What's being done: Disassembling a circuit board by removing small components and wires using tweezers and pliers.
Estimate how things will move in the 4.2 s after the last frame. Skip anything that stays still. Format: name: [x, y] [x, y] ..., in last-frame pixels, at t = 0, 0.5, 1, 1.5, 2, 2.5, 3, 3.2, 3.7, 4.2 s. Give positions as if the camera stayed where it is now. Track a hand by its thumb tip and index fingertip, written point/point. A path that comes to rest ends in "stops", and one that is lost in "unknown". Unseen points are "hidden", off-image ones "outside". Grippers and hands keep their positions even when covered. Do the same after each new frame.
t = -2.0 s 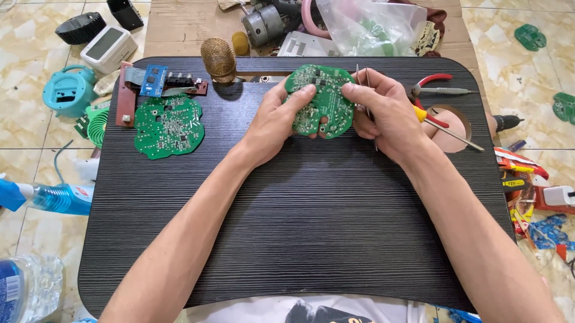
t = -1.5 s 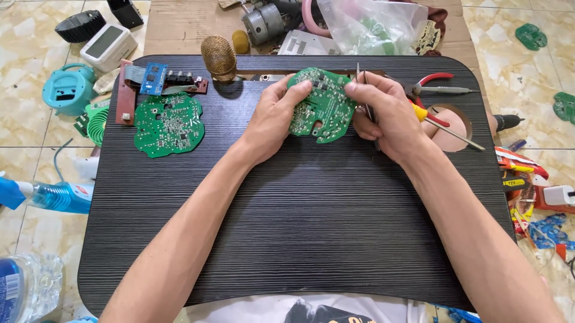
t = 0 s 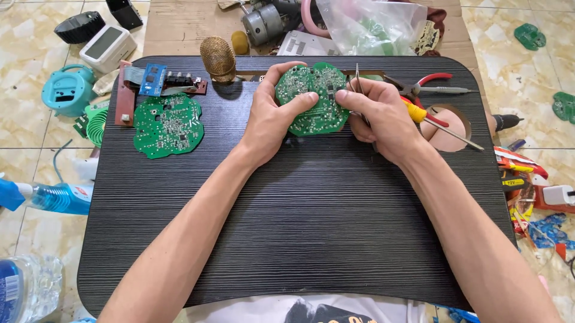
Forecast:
green circuit board: [313, 100] [310, 101] [309, 102] [308, 96] [305, 93] [308, 97] [308, 98] [309, 97] [309, 88] [294, 72]
metal tweezers: [363, 103] [359, 98] [359, 98] [361, 102] [358, 99] [358, 112] [357, 113] [357, 114] [359, 98] [359, 101]
left hand: [318, 96]/[306, 63] [312, 94]/[305, 68] [311, 90]/[305, 65] [309, 86]/[296, 69] [307, 92]/[290, 62] [295, 78]/[301, 59] [294, 78]/[303, 59] [299, 86]/[299, 56] [300, 89]/[293, 58] [282, 67]/[274, 61]
right hand: [342, 91]/[344, 101] [338, 100]/[341, 105] [334, 99]/[338, 105] [352, 89]/[347, 91] [344, 88]/[335, 88] [345, 89]/[338, 95] [345, 90]/[337, 96] [345, 89]/[337, 95] [342, 99]/[342, 88] [358, 97]/[341, 90]

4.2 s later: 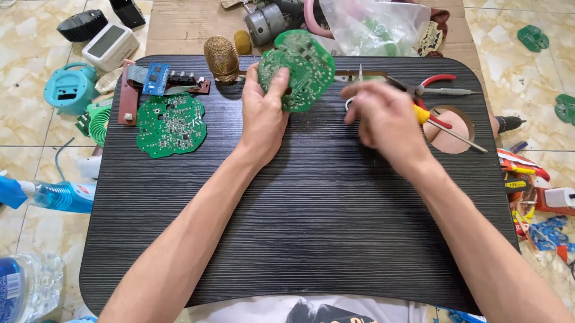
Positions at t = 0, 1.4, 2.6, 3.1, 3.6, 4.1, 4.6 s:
green circuit board: [297, 71] [301, 82] [311, 87] [309, 93] [310, 88] [310, 80] [310, 77]
metal tweezers: [364, 100] [320, 136] stops
red-handled pliers: [424, 92] [407, 87] [364, 80] [343, 107] [331, 98] stops
left hand: [286, 66]/[278, 60] [299, 90]/[293, 73] [306, 88]/[302, 71] [298, 78]/[300, 71] [302, 93]/[297, 51] [306, 98]/[300, 57] [314, 90]/[298, 62]
right hand: [362, 97]/[345, 89] [401, 93]/[403, 83] [362, 89]/[360, 64] [338, 104]/[330, 80] [337, 103]/[327, 77] [333, 108]/[329, 82] [323, 103]/[317, 82]

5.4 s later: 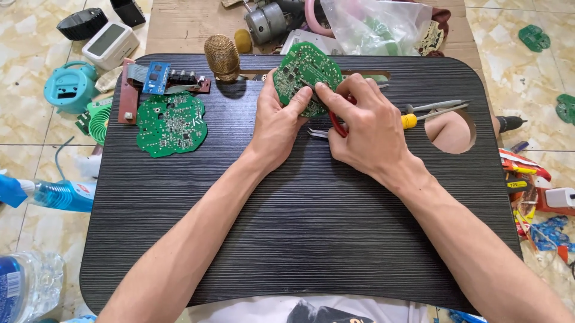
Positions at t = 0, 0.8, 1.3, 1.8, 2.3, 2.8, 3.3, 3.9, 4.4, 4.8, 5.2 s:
red-handled pliers: [336, 112] [335, 107] [337, 111] [338, 105] [340, 105] [342, 107] [341, 105] [342, 100] [339, 105] [339, 103] [346, 101]
left hand: [309, 84]/[299, 64] [311, 85]/[299, 62] [313, 88]/[303, 63] [311, 86]/[301, 64] [318, 88]/[308, 65] [320, 92]/[310, 66] [314, 82]/[307, 66] [299, 90]/[290, 55] [315, 95]/[300, 62] [311, 88]/[301, 64] [294, 83]/[288, 56]
right hand: [342, 124]/[317, 87] [346, 120]/[318, 82] [344, 116]/[316, 93] [336, 111]/[319, 85] [352, 117]/[341, 94] [355, 114]/[342, 99] [351, 114]/[340, 93] [346, 108]/[345, 84] [337, 110]/[329, 85] [343, 111]/[329, 81] [349, 111]/[340, 80]

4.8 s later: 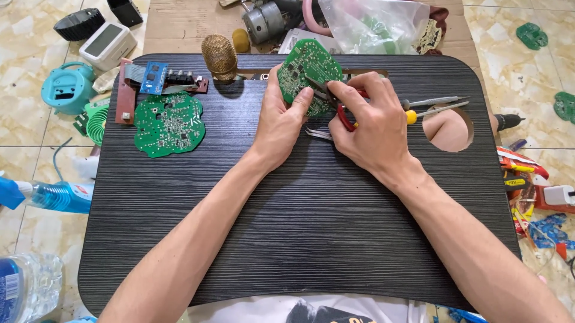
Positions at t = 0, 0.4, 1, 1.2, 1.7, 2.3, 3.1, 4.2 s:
red-handled pliers: [338, 102] [345, 101] [359, 103] [360, 102] [342, 102] [339, 93] [334, 110] [335, 105]
yellow and red screwdriver: [411, 117] [411, 117] [432, 93] [417, 98] stops
left hand: [310, 87]/[299, 63] [293, 82]/[286, 55] [293, 84]/[289, 60] [292, 85]/[286, 60] [294, 85]/[291, 65] [292, 95]/[279, 64] [297, 97]/[293, 67] [318, 95]/[301, 57]
right hand: [341, 110]/[328, 80] [348, 110]/[339, 79] [365, 112]/[357, 89] [364, 109]/[357, 87] [334, 106]/[336, 81] [335, 96]/[333, 74] [330, 110]/[328, 92] [332, 105]/[333, 92]

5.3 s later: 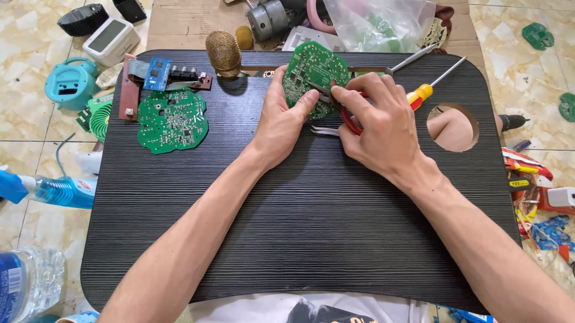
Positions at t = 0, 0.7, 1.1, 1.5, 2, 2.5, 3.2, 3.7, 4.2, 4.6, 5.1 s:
green circuit board: [315, 78] [317, 78] [313, 74] [313, 67] [304, 74] [303, 71] [301, 68] [297, 65] [299, 64] [302, 68] [305, 70]
left hand: [318, 89]/[307, 63] [321, 92]/[309, 63] [291, 69]/[299, 61] [294, 75]/[291, 65] [297, 73]/[294, 62] [287, 66]/[293, 61] [315, 92]/[301, 72] [313, 87]/[298, 69] [316, 90]/[299, 68] [313, 94]/[301, 73] [316, 98]/[307, 76]
right hand: [351, 117]/[331, 91] [352, 115]/[335, 91] [350, 112]/[333, 88] [350, 111]/[342, 74] [337, 109]/[330, 91] [337, 109]/[330, 94] [343, 111]/[329, 96] [346, 109]/[329, 89] [351, 112]/[327, 91] [354, 112]/[333, 86] [356, 115]/[337, 98]

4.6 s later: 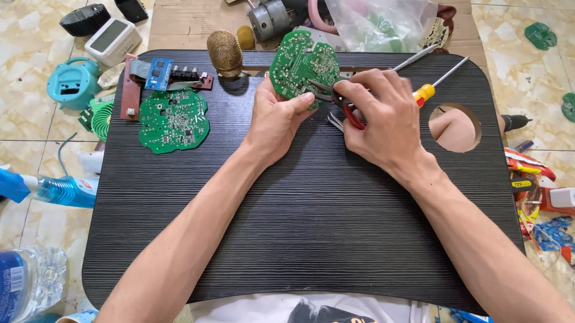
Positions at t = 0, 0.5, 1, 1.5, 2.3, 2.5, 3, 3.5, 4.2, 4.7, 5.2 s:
left hand: [315, 94]/[302, 73] [318, 98]/[309, 75] [319, 98]/[310, 77] [318, 91]/[307, 74] [322, 83]/[311, 77] [323, 82]/[312, 78] [323, 85]/[313, 79] [324, 86]/[312, 78] [326, 88]/[316, 84] stops
right hand: [356, 111]/[334, 85] [358, 114]/[338, 98] [355, 114]/[336, 93] [352, 108]/[341, 82] [354, 105]/[339, 79] [352, 105]/[339, 79] [351, 107]/[332, 82] [352, 111]/[328, 79] [359, 117]/[329, 81] [355, 122]/[331, 79] [356, 124]/[331, 81]

